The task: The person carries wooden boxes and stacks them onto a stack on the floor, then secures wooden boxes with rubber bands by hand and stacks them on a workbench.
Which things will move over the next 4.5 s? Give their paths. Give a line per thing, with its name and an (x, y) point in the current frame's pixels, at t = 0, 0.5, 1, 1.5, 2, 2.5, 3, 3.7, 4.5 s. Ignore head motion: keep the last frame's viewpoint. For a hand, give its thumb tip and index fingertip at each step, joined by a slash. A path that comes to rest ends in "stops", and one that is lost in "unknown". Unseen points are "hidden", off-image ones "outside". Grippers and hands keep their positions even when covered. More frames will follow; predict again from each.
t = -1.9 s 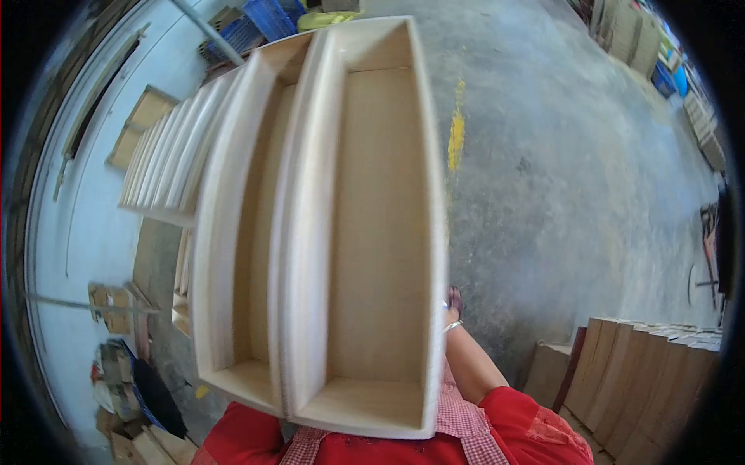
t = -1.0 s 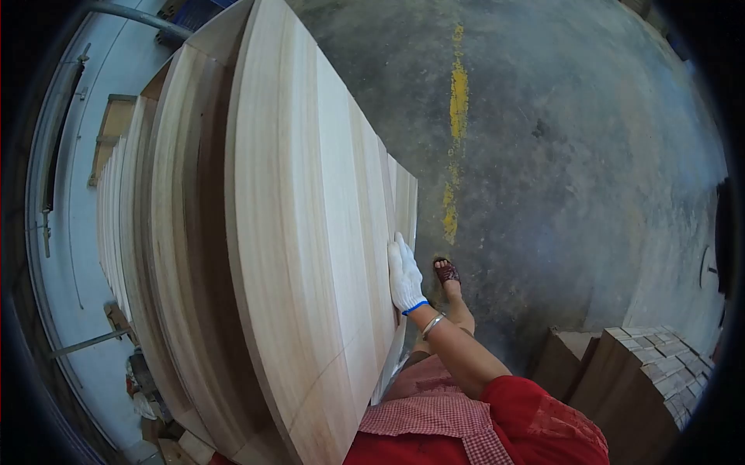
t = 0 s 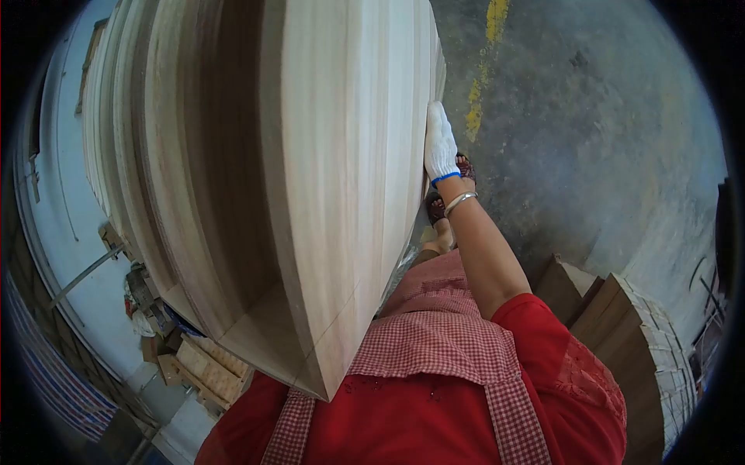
stack of long wooden boxes: (291, 163) (282, 143) (295, 142) (295, 130) (295, 115) (318, 138) (362, 150) (369, 115) (335, 20)
right hand: (424, 124)/(427, 103) (410, 120)/(415, 105) (412, 128)/(409, 105) (462, 24)/(464, 33) outside/(369, 9) outside/(364, 14) (310, 0)/(329, 21) outside/(385, 13) outside

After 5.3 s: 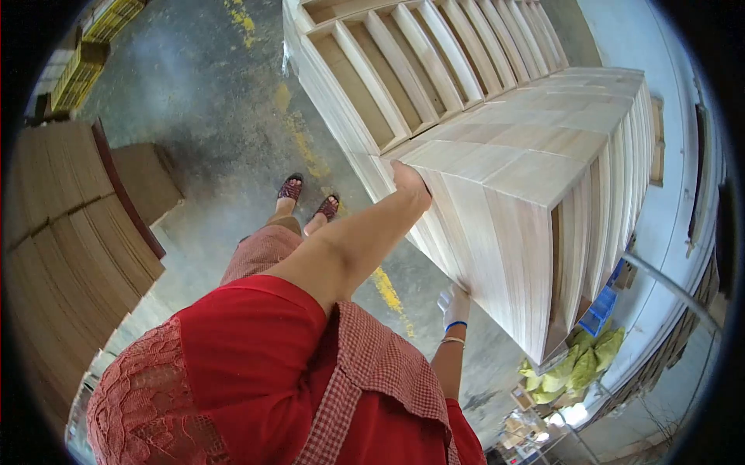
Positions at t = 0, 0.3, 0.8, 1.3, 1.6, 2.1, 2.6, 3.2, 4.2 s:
stack of long wooden boxes: (495, 238) (502, 224) hidden hidden hidden hidden hidden hidden hidden
left hand: (394, 161)/(414, 166) (399, 158)/(412, 166) (199, 181)/(205, 184) (152, 189)/(165, 188) (130, 152)/(142, 153) (84, 110)/(92, 110) (56, 123)/(64, 119) unknown
right hand: (453, 286)/(455, 283) (452, 284)/(454, 280) (320, 133)/(323, 125) (173, 71)/(181, 67) (157, 28)/(165, 25) unknown

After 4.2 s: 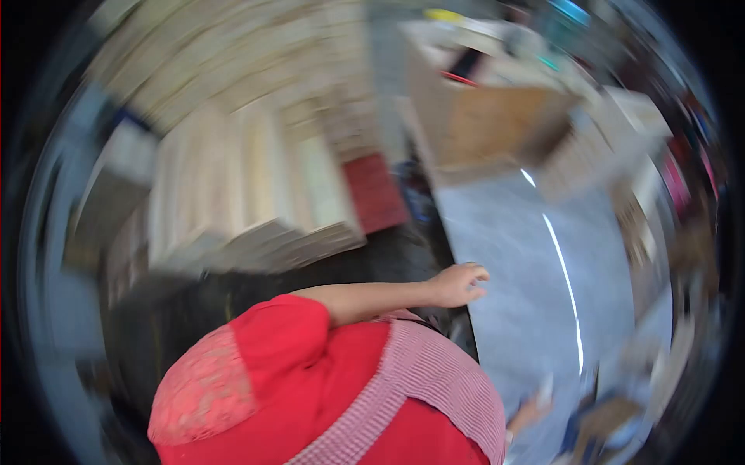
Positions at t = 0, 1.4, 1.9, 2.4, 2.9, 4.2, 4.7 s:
long wooden box with knotted bottom: hidden (396, 281) (479, 281) (538, 241) (546, 276) (605, 279) (589, 239)
tan rubber band: hidden hidden (474, 305) hidden hidden (586, 369) (549, 346)
left hand: (482, 295)/(484, 281) (400, 258)/(396, 265) (491, 212)/(472, 229) (571, 159)/(557, 184) (602, 262)/(583, 246) (590, 266)/(601, 243) (552, 268)/(560, 256)
right hand: (538, 391)/(547, 394) (403, 315)/(423, 322) (486, 347)/(491, 345) (583, 345)/(577, 345) (575, 281)/(575, 281) (601, 368)/(593, 378) (557, 344)/(555, 349)

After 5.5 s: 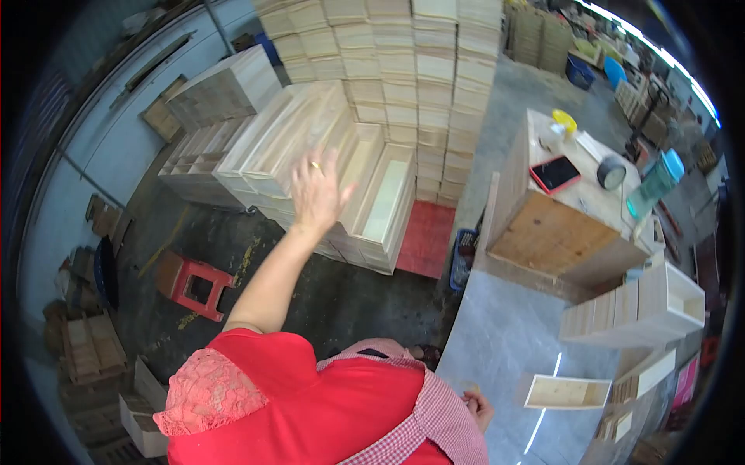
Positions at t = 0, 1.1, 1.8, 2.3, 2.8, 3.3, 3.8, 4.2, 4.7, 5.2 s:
long wooden box with knotted bottom: (566, 392) (566, 392) (566, 392) (571, 394) (577, 402) (584, 408) (590, 415) stops
long wooden box with wavy grain: (297, 134) (448, 348) (482, 353) (501, 249) (569, 403) (574, 414) outside (567, 462) (509, 437) (546, 418)
tan rubber band: (471, 391) hidden hidden (499, 420) hidden hidden hidden hidden hidden hidden
tan rubber band: hidden hidden hidden hidden (589, 433) outside outside outside outside outside
left hand: (352, 182)/(333, 151) (415, 361)/(456, 325) (480, 369)/(531, 331) (516, 223)/(526, 215) (552, 421)/(599, 370) (577, 448)/(613, 404) outside/(598, 464) outside/(584, 459) (534, 456)/(543, 448) (562, 460)/(568, 445)
right hand: (472, 399)/(465, 395) (514, 407)/(522, 412) (479, 398)/(480, 408) (531, 404)/(543, 396) (546, 444)/(533, 443) outside outside outside unknown

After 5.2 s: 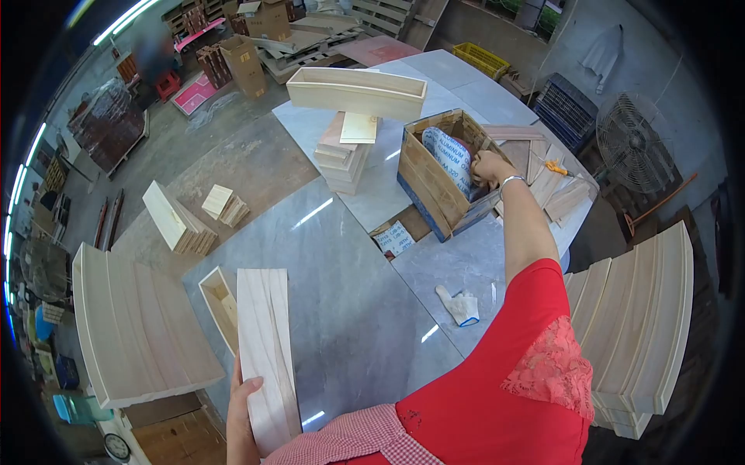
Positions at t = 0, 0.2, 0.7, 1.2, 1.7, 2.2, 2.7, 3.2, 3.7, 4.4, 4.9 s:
long wooden box with wavy grain: (268, 355) (272, 349) (273, 355) (275, 361) (278, 362) (272, 363) (279, 359) (282, 364) (273, 340) (217, 340) (220, 339)
red sandpaper strip with blue-printed back: (448, 157) (448, 157) (452, 163) (450, 152) (499, 130) (533, 117) (529, 154) (478, 241) (469, 254) stops
left hand: (258, 383)/(251, 348) (264, 379)/(256, 342) (264, 385)/(258, 356) (264, 385)/(258, 359) (268, 387)/(262, 357) (263, 390)/(255, 361) (274, 384)/(262, 359) (276, 379)/(258, 354) (255, 348)/(278, 339) (236, 363)/(231, 352) (242, 364)/(230, 345)
right hand: (478, 158)/(482, 150) (468, 151)/(483, 135) (444, 167)/(467, 142) (464, 163)/(469, 161) (527, 131)/(515, 137) (584, 117)/(576, 117) (601, 146)/(614, 148) (537, 218)/(541, 216) (315, 366)/(310, 349) (251, 354)/(243, 332) (253, 353)/(250, 337)

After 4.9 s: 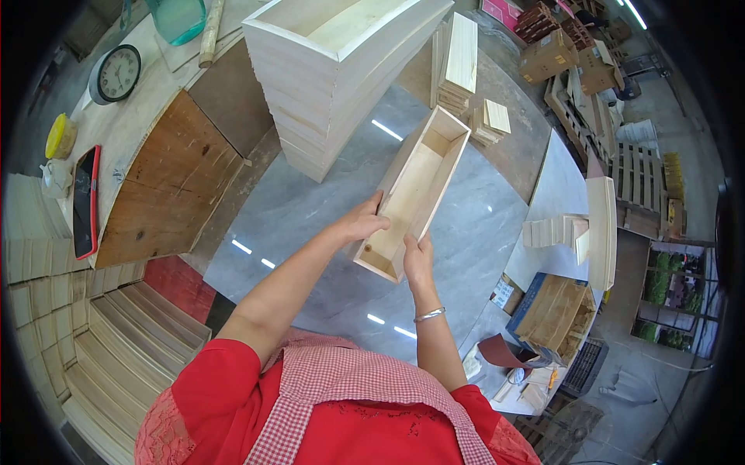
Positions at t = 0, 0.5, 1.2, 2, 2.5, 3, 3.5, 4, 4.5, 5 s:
long wooden box with greenish bottom: (137, 335) (135, 360) (134, 384) (118, 369) (131, 367) (196, 422) (214, 382) (218, 330) (255, 412) (267, 417)
tan rubber band: hidden hidden hidden hidden hidden hidden (209, 439) (212, 424) (217, 401) (269, 437)
left hand: (384, 224)/(383, 191) (400, 222)/(393, 197) (183, 406)/(159, 401) (155, 395)/(155, 394) (154, 393)/(152, 394) (166, 429)/(173, 419) (138, 348)/(164, 352) (128, 328)/(149, 327) outside/(222, 451) (255, 452)/(218, 393)
right hand: (408, 235)/(415, 220) (418, 224)/(409, 221) (310, 345)/(306, 339) (174, 423)/(155, 413) (185, 398)/(162, 382) (202, 447)/(193, 444) (242, 456)/(246, 455) (344, 390)/(343, 388) (265, 430)/(256, 423) (263, 439)/(259, 439)

